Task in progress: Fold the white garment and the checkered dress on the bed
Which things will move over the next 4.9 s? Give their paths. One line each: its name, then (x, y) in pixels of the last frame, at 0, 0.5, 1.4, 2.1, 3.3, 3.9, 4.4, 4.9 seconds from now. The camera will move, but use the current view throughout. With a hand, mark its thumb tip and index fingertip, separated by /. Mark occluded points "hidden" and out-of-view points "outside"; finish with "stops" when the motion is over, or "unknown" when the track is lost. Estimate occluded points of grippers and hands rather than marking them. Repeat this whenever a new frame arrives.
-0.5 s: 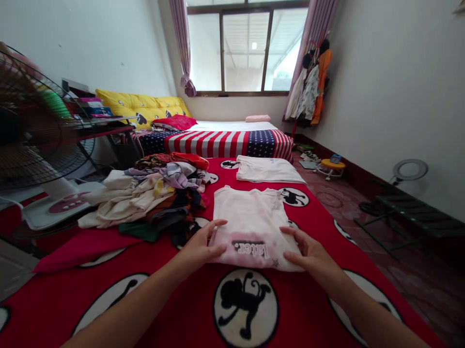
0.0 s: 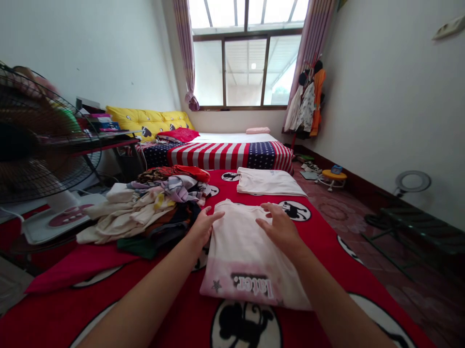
left hand: (228, 212)/(213, 206) (242, 230)/(244, 220) (239, 226)/(239, 211) (243, 232)/(244, 215) (241, 228)/(239, 219) (235, 210)/(237, 221) (225, 209)/(215, 200) (258, 240)/(257, 220)
right hand: (260, 220)/(260, 208) (255, 223)/(251, 215) (246, 226)/(246, 225) (250, 217)/(249, 214) (245, 225)/(250, 228) (243, 226)/(247, 200) (267, 209)/(267, 204) (279, 223)/(284, 226)

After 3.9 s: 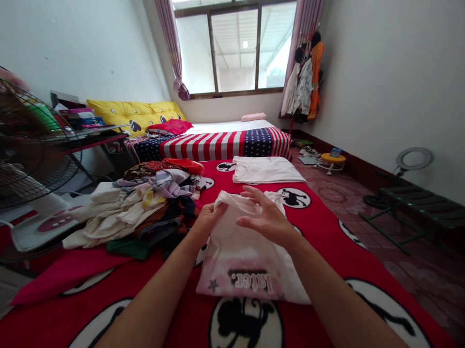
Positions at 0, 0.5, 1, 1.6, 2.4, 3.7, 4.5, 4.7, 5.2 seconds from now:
white long-sleeved shirt with pink print: (248, 249) (249, 247) (255, 244) (255, 243) (252, 245) (254, 240) stops
left hand: (228, 203)/(232, 213) (219, 201)/(209, 192) (255, 231)/(253, 211) (258, 248)/(254, 215) (226, 209)/(222, 205) (228, 203)/(226, 194) (251, 229)/(245, 207) (255, 241)/(247, 211) (253, 251)/(247, 212)
right hand: (237, 219)/(241, 191) (264, 199)/(264, 193) (277, 212)/(283, 215) (281, 198)/(283, 197) (271, 213)/(263, 198) (279, 200)/(277, 189) (282, 206)/(281, 201) (282, 199)/(280, 195) (268, 208)/(269, 196)

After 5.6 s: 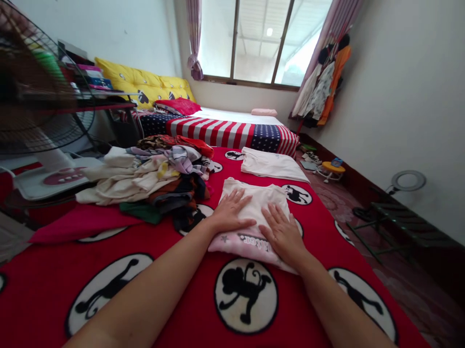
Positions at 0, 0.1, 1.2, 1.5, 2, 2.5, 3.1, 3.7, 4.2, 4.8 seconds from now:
white long-sleeved shirt with pink print: (254, 222) (254, 222) (256, 227) (252, 221) (261, 174) (271, 220) (265, 225) (271, 227) (272, 230) (289, 215)
left hand: (256, 225)/(252, 198) (252, 218)/(252, 197) (237, 195)/(238, 186) (221, 181)/(226, 182) (202, 174)/(214, 175) (197, 174)/(212, 175) (246, 206)/(245, 194) (234, 197)/(233, 189) (231, 194)/(231, 187) (230, 192)/(231, 186)
right hand: (262, 221)/(263, 206) (262, 227)/(263, 211) (265, 213)/(268, 200) (254, 267)/(243, 243) (269, 145)/(266, 148) (306, 199)/(307, 205) (271, 209)/(269, 194) (299, 210)/(306, 206) (300, 214)/(303, 208) (306, 179)/(310, 167)

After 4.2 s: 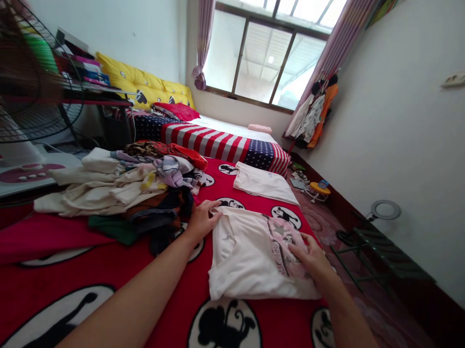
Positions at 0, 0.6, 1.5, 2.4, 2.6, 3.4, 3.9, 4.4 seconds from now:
white long-sleeved shirt with pink print: (260, 255) (280, 242) (265, 184) stops
brown checkered dress with red panels: (171, 152) (171, 152) (171, 152) (171, 152) (171, 152) (171, 152) (186, 152) (239, 256)
left hand: (220, 212)/(222, 204) (220, 209)/(221, 203) (220, 213)/(223, 207) (216, 212)/(222, 211) (216, 213)/(223, 212) (191, 161)/(189, 151) (196, 145)/(192, 145) (221, 307)/(234, 281)
right hand: (290, 242)/(294, 234) (300, 208)/(303, 194) (284, 186)/(293, 185) (229, 239)/(226, 235) (229, 241)/(225, 239) (230, 242)/(224, 242) (228, 239)/(223, 240) (293, 218)/(281, 218)

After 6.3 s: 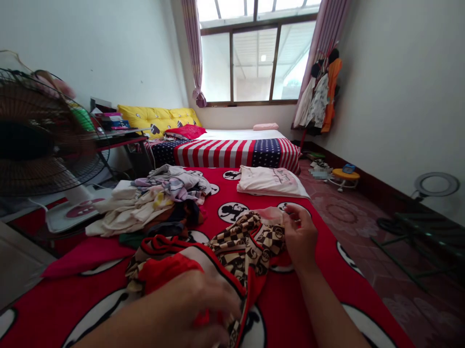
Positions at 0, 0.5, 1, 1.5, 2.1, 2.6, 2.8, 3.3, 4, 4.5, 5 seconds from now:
brown checkered dress with red panels: (214, 266) (215, 273) (236, 261) (224, 254) (223, 245) (200, 239) (198, 240) (216, 236) (237, 274) (237, 265) (205, 241)
left hand: (227, 290)/(237, 293) (209, 238)/(210, 239) (156, 235)/(157, 235) (181, 233)/(182, 220) (202, 266)/(215, 260) (149, 211)/(148, 208) (152, 214)/(151, 207) (164, 208)/(161, 202) outside (209, 298)/(215, 283) unknown
right hand: (286, 215)/(285, 209) (267, 227)/(269, 223) (338, 226)/(345, 228) (294, 213)/(301, 206) (299, 218)/(299, 215) (274, 225)/(279, 211) (265, 232)/(263, 220) (318, 213)/(319, 213) (318, 214)/(312, 215) (317, 216)/(313, 218) (282, 217)/(286, 209)

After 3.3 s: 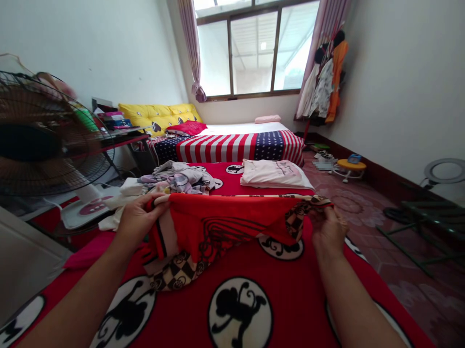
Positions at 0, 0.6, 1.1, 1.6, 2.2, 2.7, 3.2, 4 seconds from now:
brown checkered dress with red panels: (222, 228) (243, 262) (243, 254) (211, 233) (211, 226) (213, 230) (209, 231) (225, 228)
left hand: (170, 203)/(167, 197) outside (218, 281)/(223, 269) unknown
right hand: (322, 202)/(323, 203) (322, 204)/(316, 205) (321, 206)/(317, 207) (286, 208)/(289, 200) (272, 220)/(269, 218) (272, 220)/(270, 218) (271, 219)/(270, 218) (304, 209)/(309, 206)

